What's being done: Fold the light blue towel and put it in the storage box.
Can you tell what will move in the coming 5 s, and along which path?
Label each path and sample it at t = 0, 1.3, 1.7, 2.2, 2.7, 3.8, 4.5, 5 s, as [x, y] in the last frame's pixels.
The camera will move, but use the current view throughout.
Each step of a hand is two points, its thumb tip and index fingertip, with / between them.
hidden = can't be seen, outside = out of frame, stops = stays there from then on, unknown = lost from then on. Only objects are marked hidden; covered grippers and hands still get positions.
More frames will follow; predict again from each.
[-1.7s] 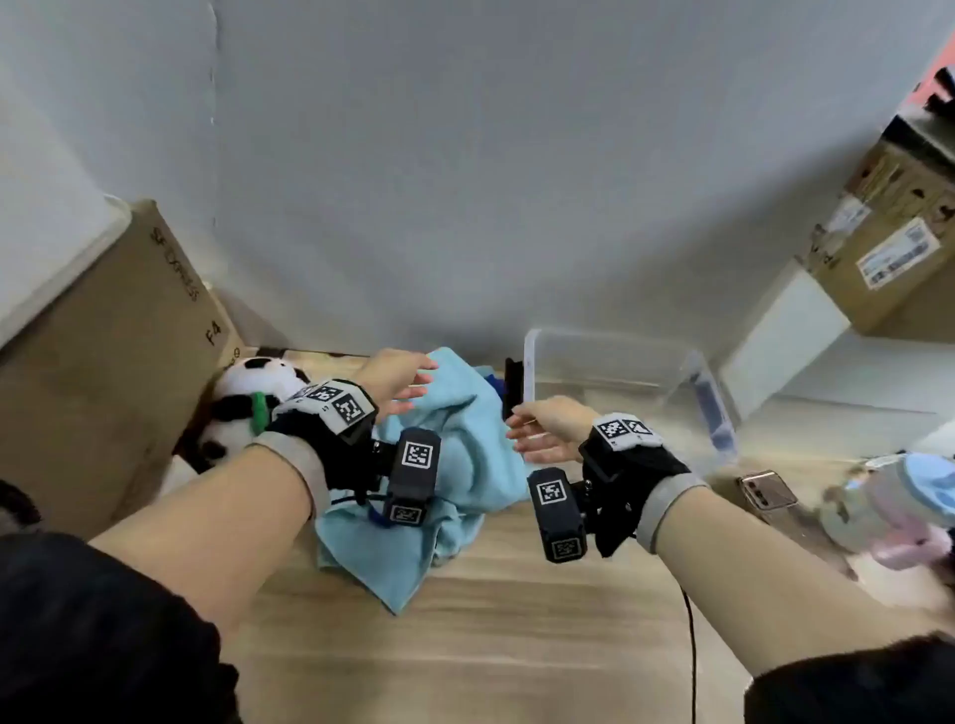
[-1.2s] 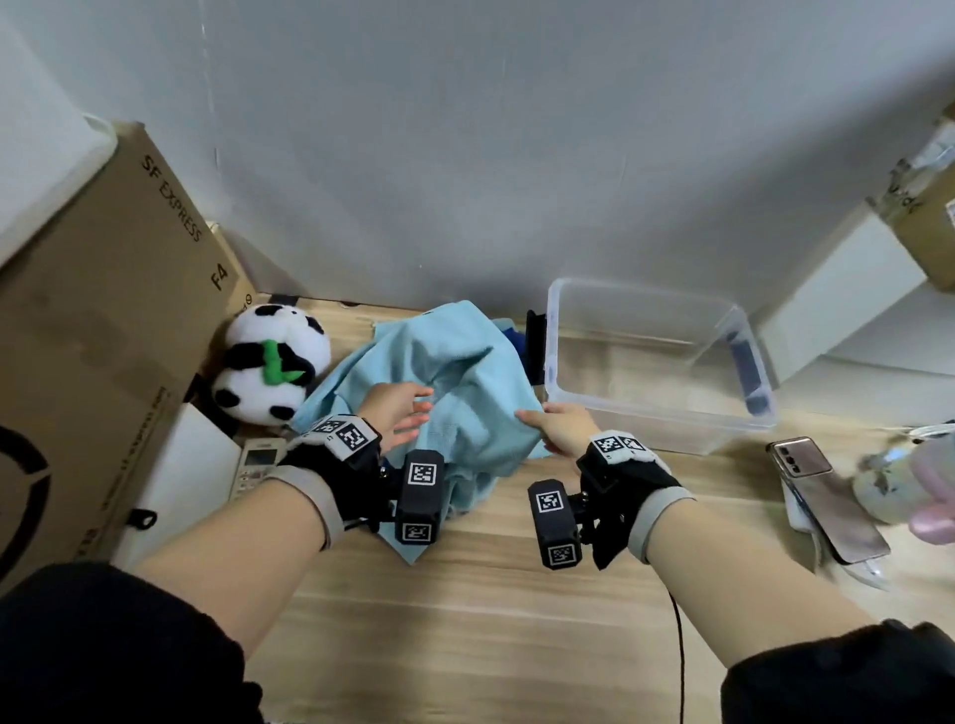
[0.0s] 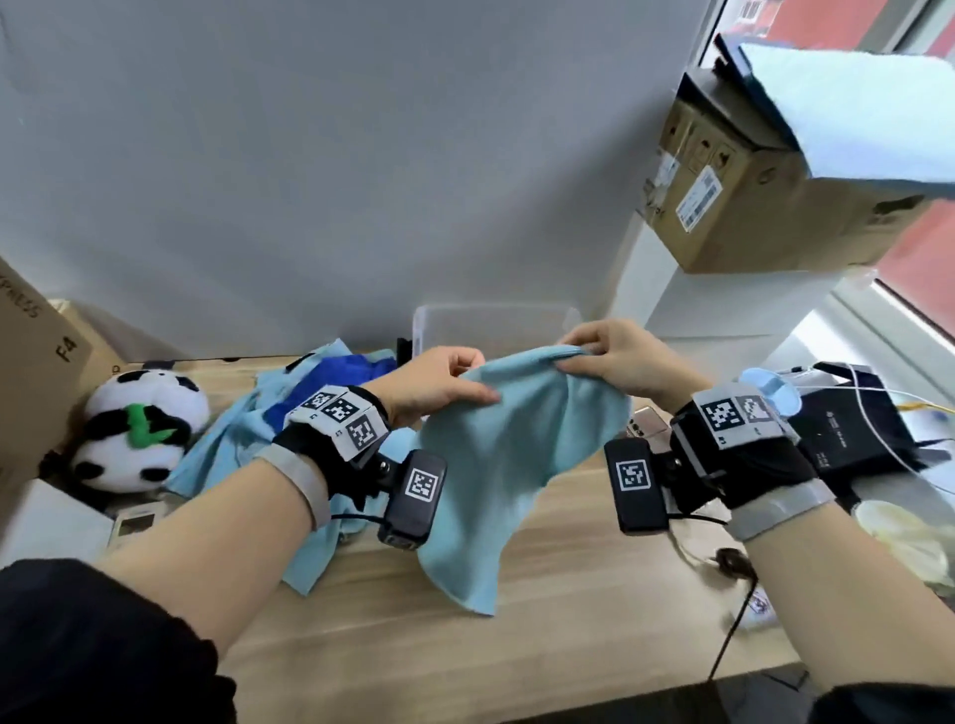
light blue towel: [504, 448] [544, 424] [530, 554] [527, 560] [520, 564] [535, 546] [535, 371] [515, 512]
left hand: [499, 398]/[476, 385] [425, 393]/[437, 394] [433, 545]/[443, 552] [430, 488]/[428, 496] [422, 493]/[417, 497] [561, 483]/[554, 475] [479, 303]/[474, 298] [457, 531]/[460, 516]
right hand: [553, 365]/[548, 357] [664, 405]/[651, 397] [614, 561]/[614, 550] [628, 524]/[624, 519] [617, 515]/[628, 519] [560, 534]/[559, 504] [617, 320]/[608, 320] [585, 557]/[578, 553]

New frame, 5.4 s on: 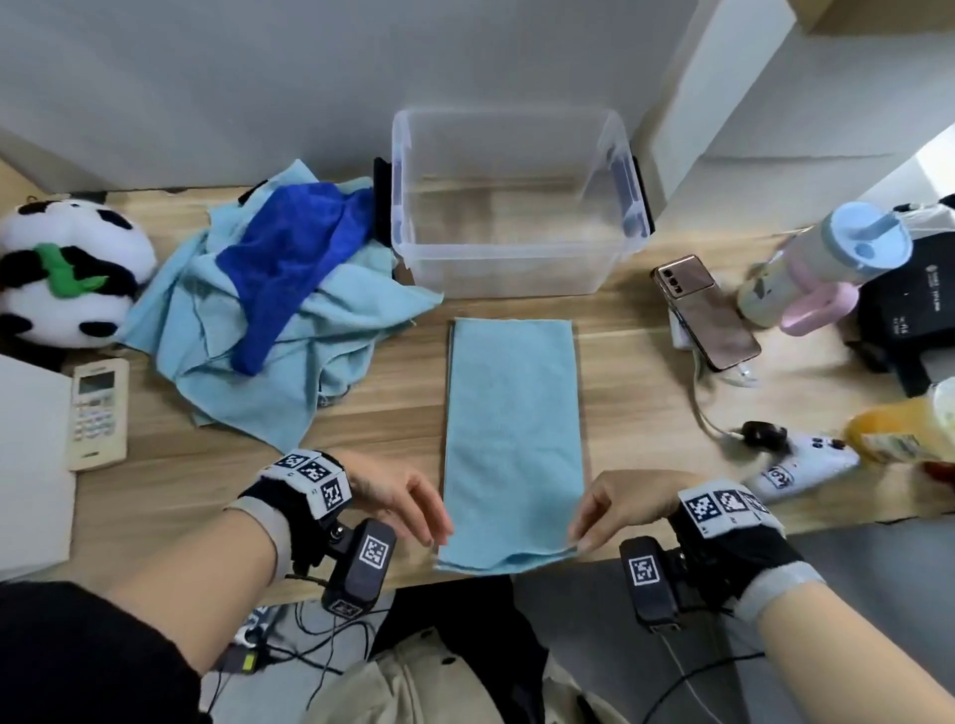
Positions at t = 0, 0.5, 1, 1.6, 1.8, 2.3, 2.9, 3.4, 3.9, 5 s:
light blue towel: [512, 443] [514, 458] [513, 459] [517, 455] [517, 455] [518, 457] [512, 448] [513, 442] [511, 443] [510, 400]
left hand: [428, 541]/[450, 533] [440, 362]/[447, 355] [464, 337]/[460, 345] [472, 333]/[466, 340] [471, 336]/[461, 342] [463, 346]/[455, 349] [464, 386]/[449, 387] [458, 473]/[429, 477] [455, 545]/[423, 541] [437, 456]/[446, 457]
right hand: [576, 553]/[564, 547] [588, 386]/[583, 389] [561, 349]/[571, 354] [574, 321]/[581, 341] [574, 335]/[576, 345] [563, 335]/[585, 344] [560, 384]/[576, 390] [563, 446]/[578, 465] [560, 481]/[583, 510] [575, 473]/[578, 472]

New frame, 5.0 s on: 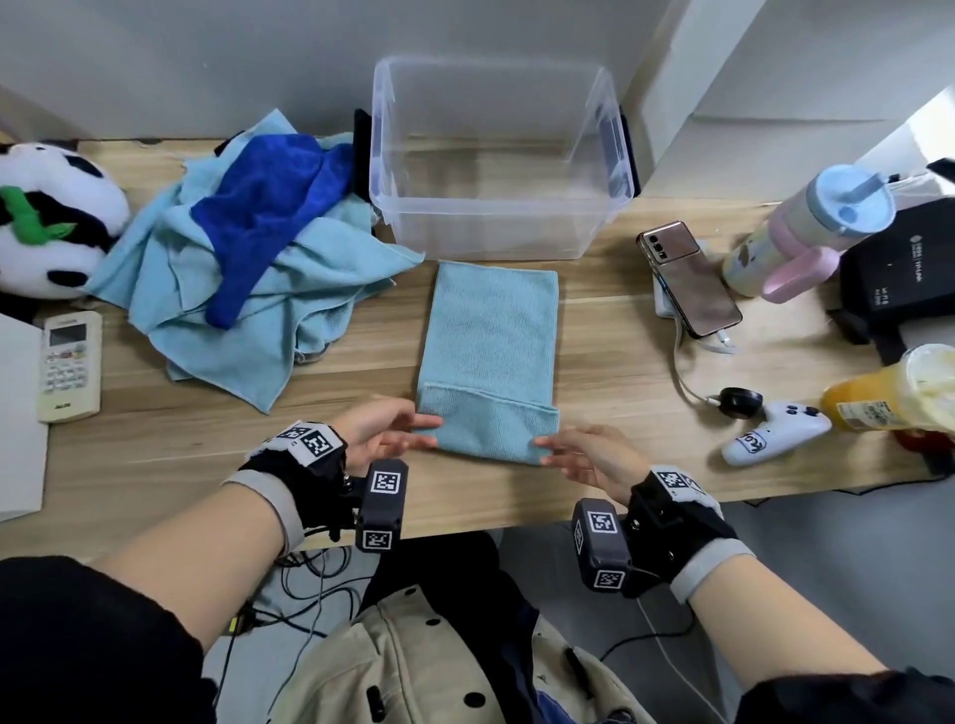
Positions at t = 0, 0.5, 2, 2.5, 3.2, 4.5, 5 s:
light blue towel: [489, 363] [487, 358] [484, 360] [477, 359] [469, 376] [457, 106] [427, 165]
left hand: [414, 414]/[423, 415] [423, 400]/[419, 409] [433, 377]/[424, 384] [432, 387]/[420, 387] [384, 376]/[392, 385] [363, 150]/[357, 131] [384, 163]/[368, 118]
right hand: [551, 434]/[554, 433] [541, 415]/[553, 419] [523, 384]/[538, 368] [493, 421]/[471, 374] [478, 359]/[484, 343] [483, 108]/[477, 102] [461, 135]/[464, 159]

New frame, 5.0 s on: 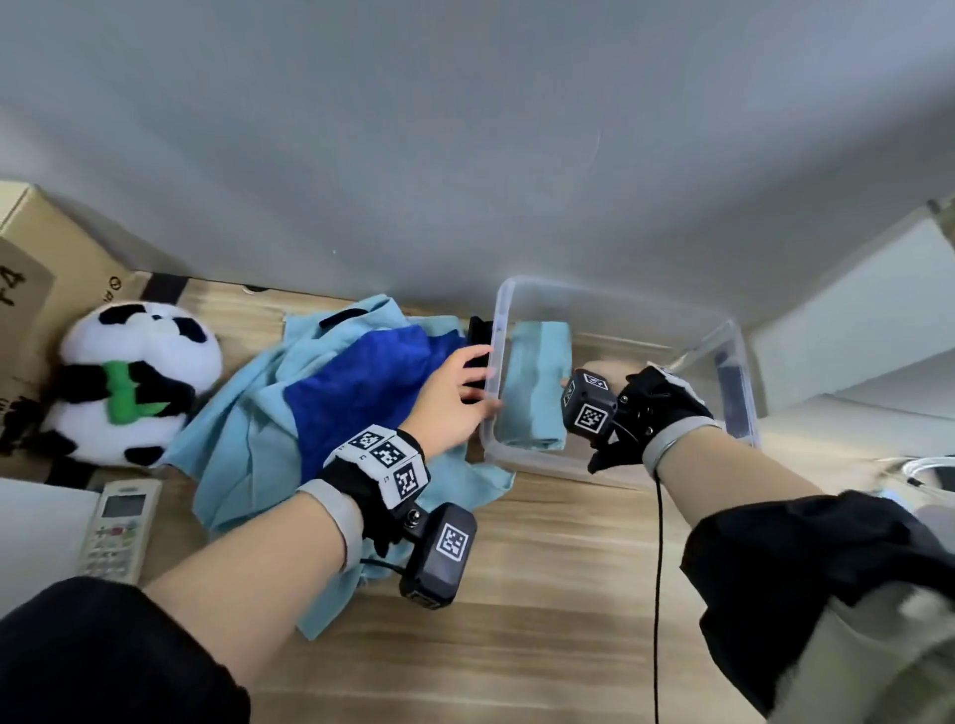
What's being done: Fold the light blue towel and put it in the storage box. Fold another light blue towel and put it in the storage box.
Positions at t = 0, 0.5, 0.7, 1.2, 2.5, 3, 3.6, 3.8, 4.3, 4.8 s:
light blue towel: [534, 384] [526, 405] stops
light blue towel: [291, 425] [291, 425] [291, 425] [408, 476] [629, 644] [691, 646] [620, 623] [620, 605] [730, 562] [582, 678]
left hand: [500, 402]/[490, 347] [493, 395]/[482, 359] [413, 407]/[427, 398] [358, 504]/[327, 452] [625, 646]/[624, 585] [565, 595]/[571, 618] [537, 586]/[517, 577] [512, 542]/[494, 550] [530, 469]/[540, 496] [457, 680]/[464, 698]
right hand: [578, 370]/[571, 381] [580, 383]/[579, 383] [570, 372]/[557, 372] [452, 514]/[481, 470] [717, 607]/[753, 604] [859, 633]/[914, 644] [882, 617]/[881, 595] [903, 589]/[898, 591] outside outside

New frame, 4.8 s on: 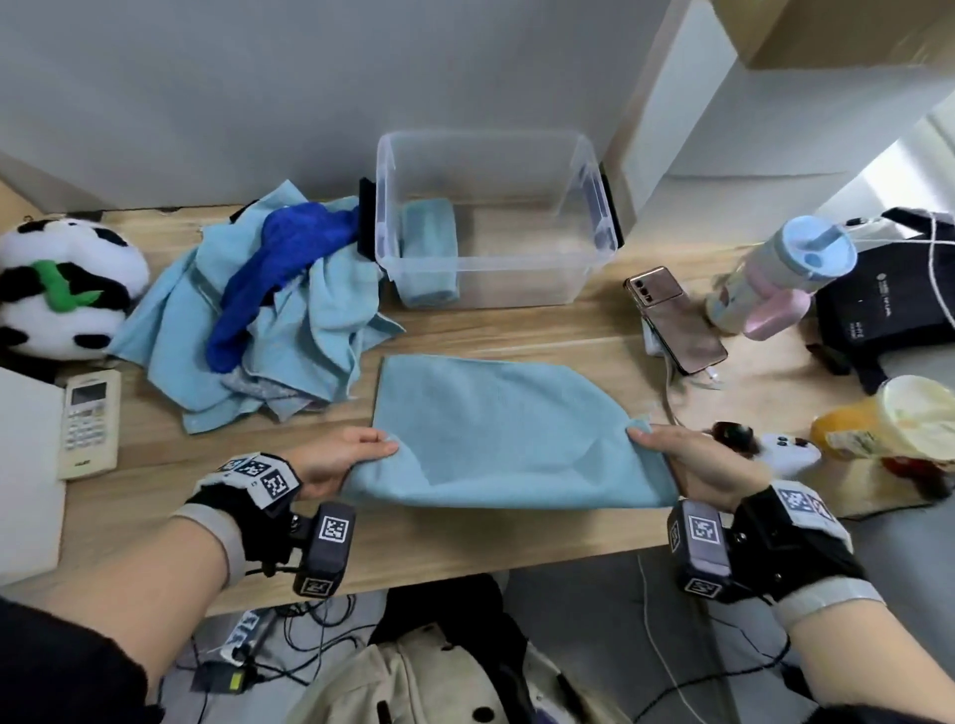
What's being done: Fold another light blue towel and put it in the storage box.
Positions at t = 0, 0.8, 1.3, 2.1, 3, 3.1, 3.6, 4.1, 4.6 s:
light blue towel: [504, 437] [506, 456] [504, 452] [494, 431] [524, 310] [534, 264] [481, 404] [482, 439] [483, 431]
left hand: [396, 448]/[402, 455] [393, 385]/[387, 379] [404, 421]/[397, 409] [463, 388]/[451, 368] [473, 225]/[466, 200] [467, 198]/[458, 162] [440, 468]/[448, 447] [428, 513]/[432, 510] [432, 462]/[430, 464]
right hand: [621, 430]/[605, 441] [626, 413]/[622, 435] [598, 422]/[607, 408] [570, 399]/[569, 367] [631, 217]/[624, 216] [656, 156]/[635, 160] [564, 425]/[552, 425] [531, 503]/[535, 517] [532, 473]/[533, 480]

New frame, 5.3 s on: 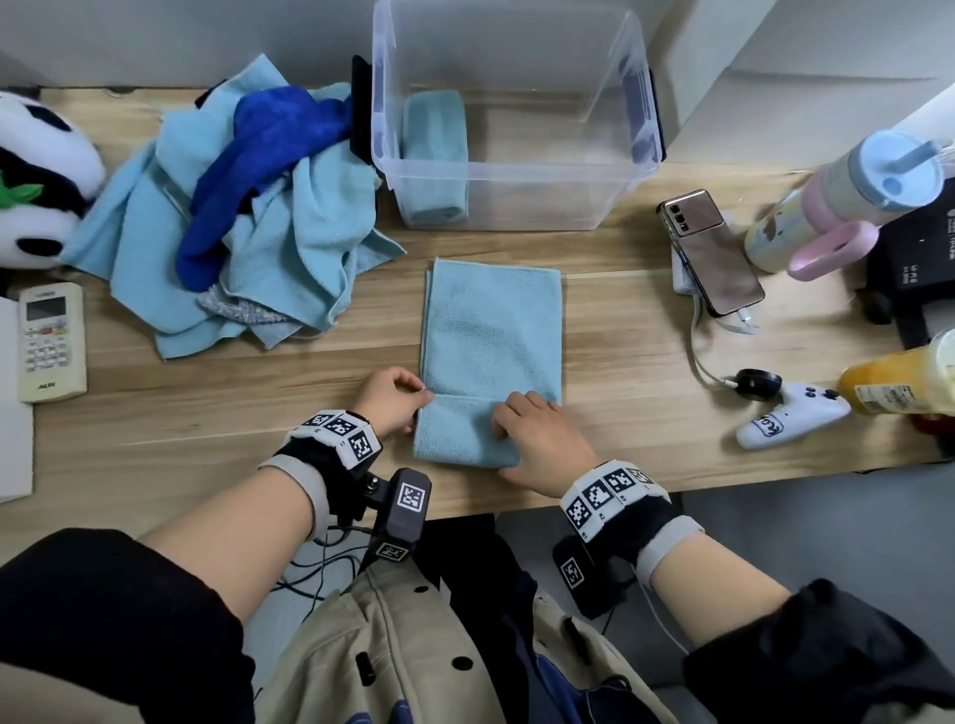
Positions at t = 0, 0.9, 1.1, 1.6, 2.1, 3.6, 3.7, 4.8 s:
light blue towel: [489, 361] [493, 337] [492, 339] [488, 338] [459, 355] [492, 159] [514, 107] [499, 134]
left hand: [431, 394]/[424, 390] [439, 354]/[443, 348] [441, 347]/[442, 342] [442, 354]/[435, 356] [370, 340]/[381, 354] [425, 105]/[421, 87] [387, 84]/[389, 66] [387, 92]/[372, 53]
right hand: [506, 465]/[503, 435] [537, 375]/[539, 355] [540, 374]/[543, 360] [507, 396]/[508, 352] [492, 360]/[479, 343] [515, 144]/[504, 124] [537, 103]/[525, 88] [528, 118]/[520, 133]

